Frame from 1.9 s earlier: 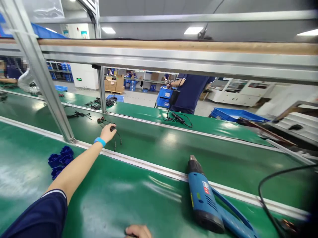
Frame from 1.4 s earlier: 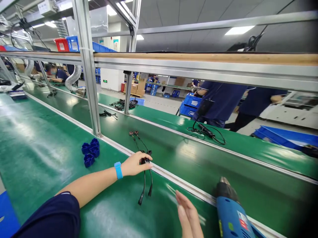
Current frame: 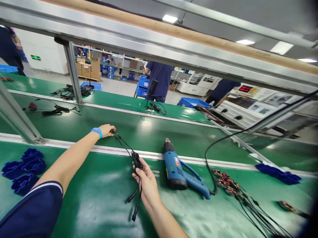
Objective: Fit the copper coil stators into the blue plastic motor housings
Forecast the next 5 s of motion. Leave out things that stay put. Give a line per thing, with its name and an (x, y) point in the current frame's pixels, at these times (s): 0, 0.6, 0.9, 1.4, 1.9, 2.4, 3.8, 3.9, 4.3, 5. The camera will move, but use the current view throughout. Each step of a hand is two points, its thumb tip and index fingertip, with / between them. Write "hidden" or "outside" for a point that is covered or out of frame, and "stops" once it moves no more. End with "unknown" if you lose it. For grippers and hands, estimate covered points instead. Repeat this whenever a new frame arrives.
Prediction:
pair of copper coil stators with black cables: (135, 159) (178, 214) (171, 212) (169, 213) (169, 212) (169, 211) (167, 213) (167, 213) (169, 214) (150, 207)
left hand: (114, 135)/(114, 131) (116, 201)/(117, 186) (118, 210)/(118, 189) (115, 190)/(118, 186) (114, 187)/(118, 185) (111, 186)/(119, 188) (115, 207)/(116, 200) (115, 208)/(115, 200) (115, 207)/(113, 202) (111, 173)/(108, 171)
right hand: (136, 167)/(139, 159) outside/(196, 220) (192, 229)/(188, 211) (131, 195)/(124, 179) (129, 190)/(129, 174) (130, 184)/(128, 187) (126, 203)/(124, 203) (128, 201)/(124, 202) (133, 209)/(125, 192) (146, 187)/(147, 189)

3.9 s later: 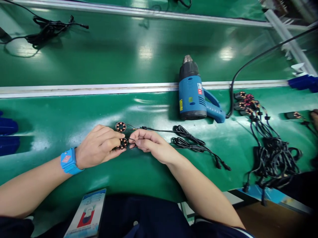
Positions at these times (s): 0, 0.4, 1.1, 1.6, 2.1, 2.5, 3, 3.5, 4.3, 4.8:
pair of copper coil stators with black cables: (175, 137) (176, 137) (157, 134) (165, 133) stops
pair of red coil stators with black cables: (45, 32) (45, 32) (45, 32) (45, 32) (45, 32) (34, 26) outside hidden hidden (194, 176)
left hand: (123, 148)/(120, 144) (122, 146)/(119, 142) (107, 119)/(103, 117) (104, 114)/(102, 111) (108, 116)/(107, 111) (111, 117)/(109, 111) (110, 117)/(109, 113) (105, 99)/(98, 90) (121, 73)/(121, 70) unknown
right hand: (135, 143)/(131, 143) (142, 146)/(131, 135) (157, 126)/(158, 127) (114, 98)/(113, 95) (99, 51)/(89, 34) (96, 48)/(101, 44) (100, 36)/(111, 35) (123, 63)/(126, 58) (186, 117)/(193, 114) (216, 192)/(214, 179)

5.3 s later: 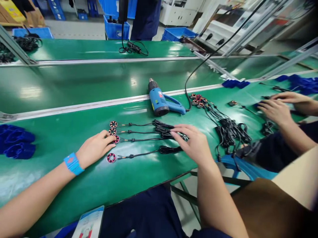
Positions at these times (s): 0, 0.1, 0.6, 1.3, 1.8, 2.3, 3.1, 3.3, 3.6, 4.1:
pair of red coil stators with black cables: (158, 145) (151, 145) (149, 143) (142, 147) (154, 143) (154, 144) (158, 146) (156, 144) stops
left hand: (114, 144)/(115, 140) (116, 144)/(115, 141) (115, 144)/(113, 139) (117, 158)/(111, 143) (112, 156)/(113, 150) (116, 158)/(115, 151) (112, 152)/(111, 149) (115, 157)/(112, 155) (123, 195)/(116, 197) (119, 188)/(115, 195)
right hand: (170, 133)/(168, 133) (150, 134)/(146, 132) (119, 134)/(120, 141) (130, 138)/(123, 132) (119, 159)/(118, 154) (122, 152)/(118, 153) (172, 150)/(173, 146) (172, 146)/(174, 139) (169, 114)/(168, 103) (168, 109)/(169, 103)

